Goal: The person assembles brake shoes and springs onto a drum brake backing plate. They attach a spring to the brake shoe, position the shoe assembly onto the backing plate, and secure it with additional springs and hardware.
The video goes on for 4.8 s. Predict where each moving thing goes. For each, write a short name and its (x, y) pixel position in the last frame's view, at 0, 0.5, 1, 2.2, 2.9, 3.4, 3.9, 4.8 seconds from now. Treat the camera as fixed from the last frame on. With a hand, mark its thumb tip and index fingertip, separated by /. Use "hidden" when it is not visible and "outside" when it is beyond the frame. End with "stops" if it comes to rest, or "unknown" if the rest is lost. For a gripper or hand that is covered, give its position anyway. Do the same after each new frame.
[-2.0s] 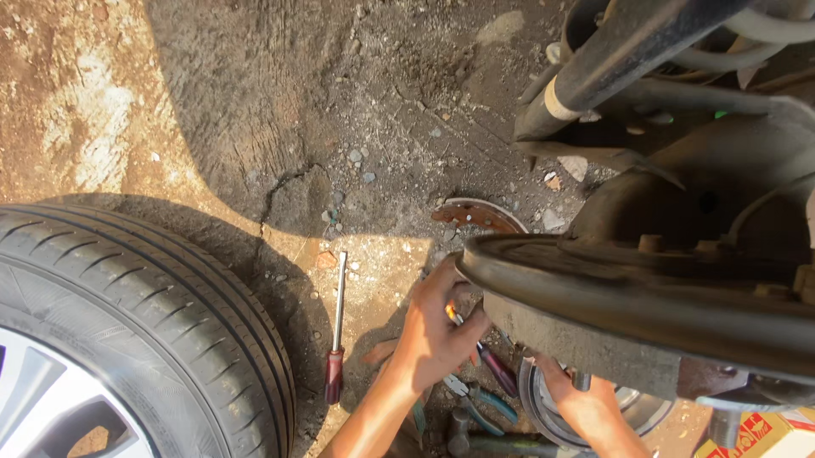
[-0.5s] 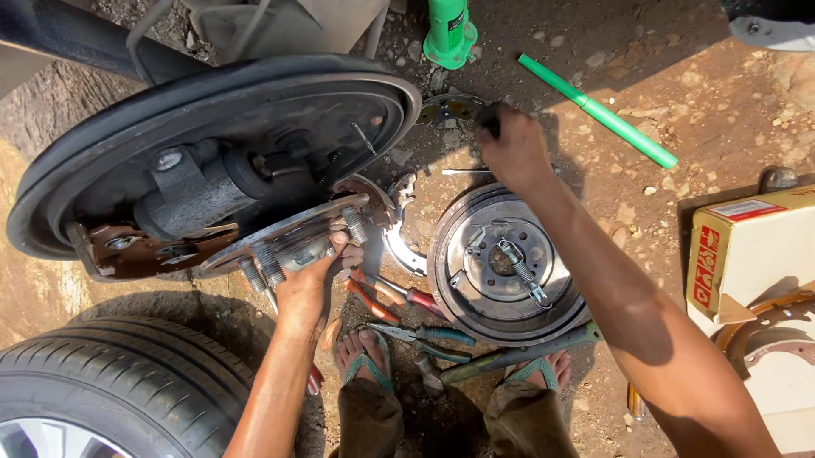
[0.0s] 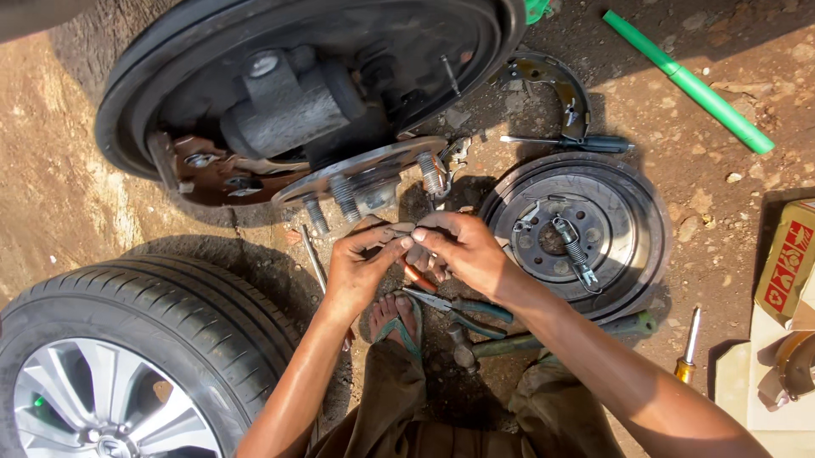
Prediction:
copper-colored curved brake shoe: hidden hidden hidden hidden (513, 176) (496, 200) (514, 181) (497, 184)
dark brake return spring: (402, 230) hidden hidden (347, 147) hidden hidden hidden hidden
left hand: (416, 246)/(413, 238) (327, 198)/(330, 182) (341, 193)/(334, 173) (371, 177)/(365, 163) (372, 187)/(370, 171) (372, 188)/(374, 162) (380, 192)/(370, 164) (454, 272)/(463, 273)
right hand: (418, 240)/(412, 243) (411, 189)/(404, 169) (381, 175)/(392, 170) (405, 140)/(409, 134) (463, 219)/(513, 201) (439, 208)/(462, 185) (464, 194)/(479, 173) (490, 201)/(499, 188)

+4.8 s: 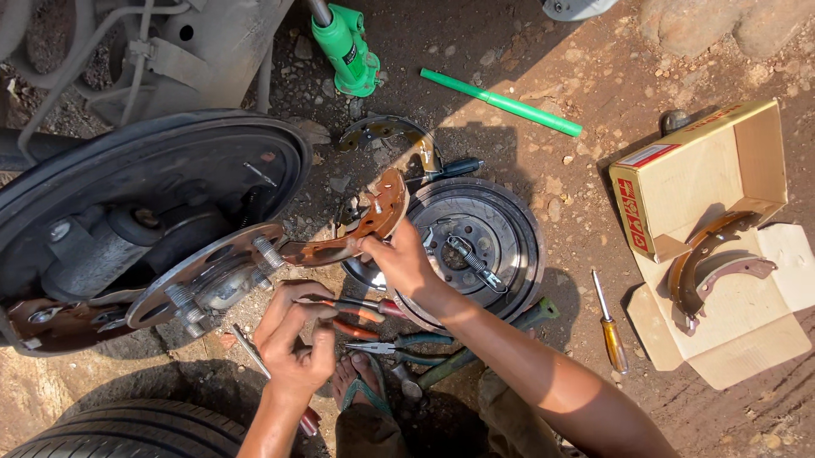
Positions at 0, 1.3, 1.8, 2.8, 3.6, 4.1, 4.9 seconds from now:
small silver adjuster lever: (427, 238) (431, 237) (425, 244) (381, 213) (369, 196) stops
left hand: (319, 322)/(332, 319) (386, 239)/(375, 225) (379, 234)/(373, 221) (364, 236)/(372, 239) (366, 206)/(368, 227) (359, 194)/(367, 200) (358, 200)/(353, 204)
right hand: (363, 248)/(373, 233) (438, 257)/(439, 258) (425, 253)/(431, 220) (385, 223)/(390, 226) (384, 205)/(394, 174) (392, 205)/(398, 174) (385, 200)/(388, 183)

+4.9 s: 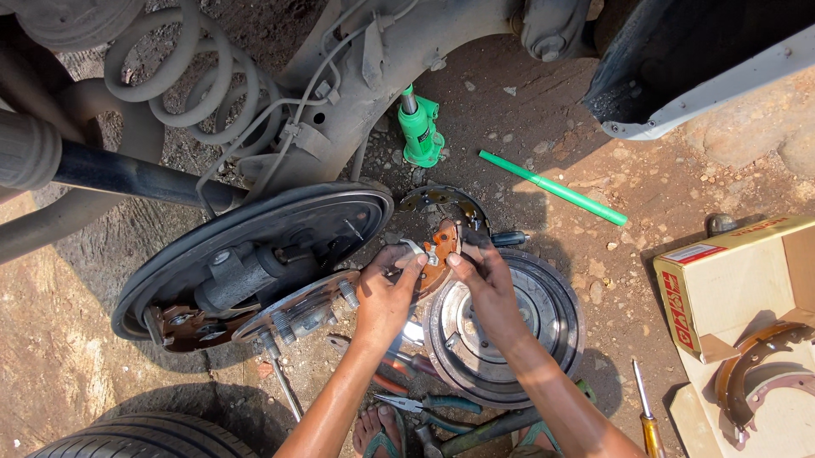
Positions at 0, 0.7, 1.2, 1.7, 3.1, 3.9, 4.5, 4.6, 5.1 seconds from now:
copper-colored curved brake shoe: (429, 274) (425, 278) (427, 282) (429, 298) (431, 297) (427, 298) (423, 296) (425, 287) (418, 281)
small silver adjuster lever: (425, 253) (417, 252) (424, 257) (426, 272) (431, 268) (428, 278) (436, 265) (432, 259) (430, 249)
left hand: (422, 258)/(416, 260) (424, 265)/(419, 262) (428, 270)/(425, 265) (426, 296)/(425, 289) (429, 289)/(428, 288) (425, 287)/(423, 283) (396, 358)/(406, 363) (395, 374)/(404, 379) (374, 355)/(382, 366)
right hand: (446, 261)/(448, 246) (433, 261)/(454, 235) (433, 273)/(459, 245) (438, 288)/(465, 256) (448, 273)/(467, 260) (443, 285)/(465, 261) (448, 270)/(466, 248) (446, 264)/(465, 239) (443, 258)/(459, 235)

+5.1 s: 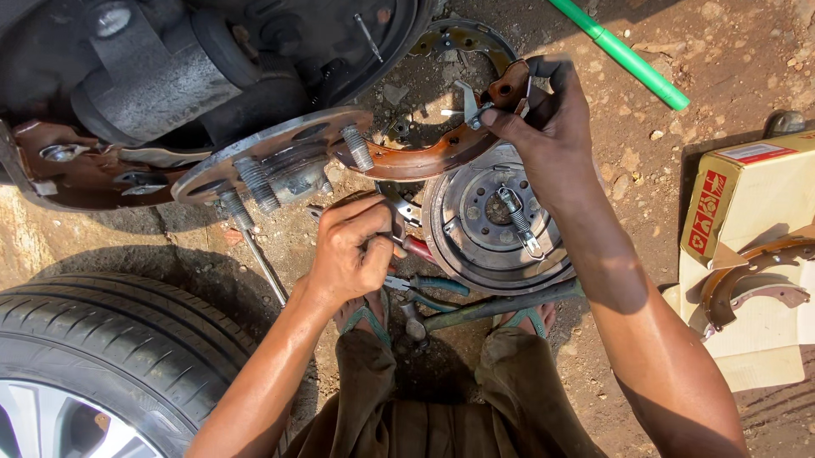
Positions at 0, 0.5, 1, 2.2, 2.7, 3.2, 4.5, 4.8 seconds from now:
copper-colored curved brake shoe: (446, 151) (455, 147) (457, 152) (440, 168) (413, 229) (401, 245) (384, 254) (390, 256)
small silver adjuster lever: (470, 107) (467, 110) (466, 115) (465, 119) (446, 198) (437, 214) hidden hidden
left hand: (382, 243)/(391, 257) (456, 140)/(463, 129) (455, 145)/(463, 145) (334, 283)/(347, 284) (398, 219)/(388, 217) (374, 244)/(363, 228) (358, 254)/(363, 236) (357, 234)/(365, 222)
right hand: (486, 123)/(518, 89) (480, 122)/(516, 89) (478, 130)/(511, 102) (479, 136)/(504, 101) (452, 217)/(477, 190) (497, 194)/(500, 174) (393, 236)/(390, 237) (401, 217)/(401, 221)

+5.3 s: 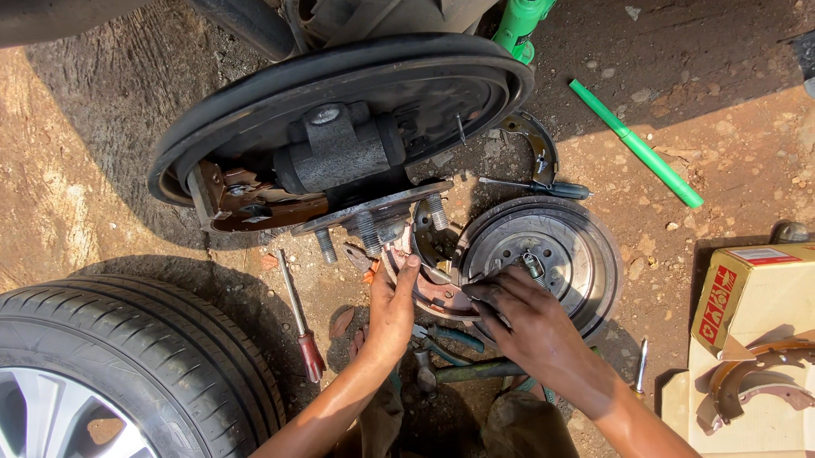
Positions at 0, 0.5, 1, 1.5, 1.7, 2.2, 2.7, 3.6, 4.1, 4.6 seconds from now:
copper-colored curved brake shoe: (436, 295) (438, 301) (445, 305) (444, 304) (441, 303) (447, 301) (448, 303) stops
small silver adjuster lever: hidden (485, 281) (484, 288) (487, 285) (486, 281) (490, 280) (489, 289) (490, 288) (485, 294) (503, 302)
small thin silver spring: (427, 270) (441, 286) stops
left hand: (414, 266)/(412, 248) (426, 278)/(418, 255) (427, 273)/(416, 269) (427, 280)/(419, 257) (428, 279)/(418, 260) (438, 289)/(422, 271) (436, 289)/(422, 273) (442, 289)/(425, 276) (436, 291)/(422, 274) (435, 289)/(422, 267)
right hand: (473, 314)/(469, 297) (492, 324)/(496, 317) (504, 273)/(495, 273) (479, 335)/(497, 312) (474, 326)/(482, 308) (513, 309)/(520, 297) (508, 273)/(502, 262) (502, 294)/(497, 277) (498, 303)/(498, 302) (509, 301)/(499, 299)

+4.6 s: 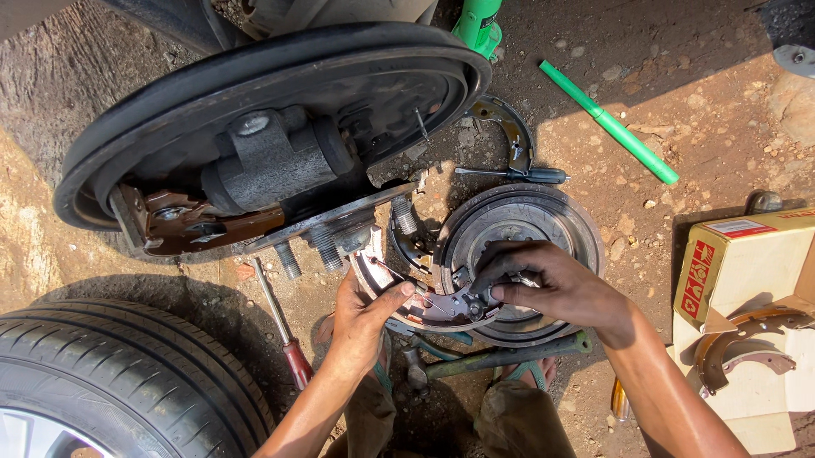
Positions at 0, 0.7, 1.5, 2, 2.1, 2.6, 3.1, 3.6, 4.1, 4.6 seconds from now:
small silver adjuster lever: (481, 298) (450, 286) (453, 287) (457, 296) (463, 297) (460, 289) (462, 281) (463, 284) stops
left hand: (412, 288)/(397, 267) (415, 289)/(398, 269) (412, 293)/(395, 275) (413, 291)/(395, 272) (413, 290)/(394, 271) (415, 293)/(397, 276) (415, 290)/(396, 292) (415, 286)/(398, 276) (402, 298)/(333, 277) (442, 312)/(440, 298)
right hand: (488, 296)/(478, 295) (447, 282)/(447, 266) (461, 287)/(457, 275) (471, 296)/(464, 293) (473, 295)/(466, 293) (487, 284)/(487, 249) (484, 302)/(500, 272) (464, 301)/(471, 293) (463, 305)/(485, 277) (465, 306)/(470, 297)

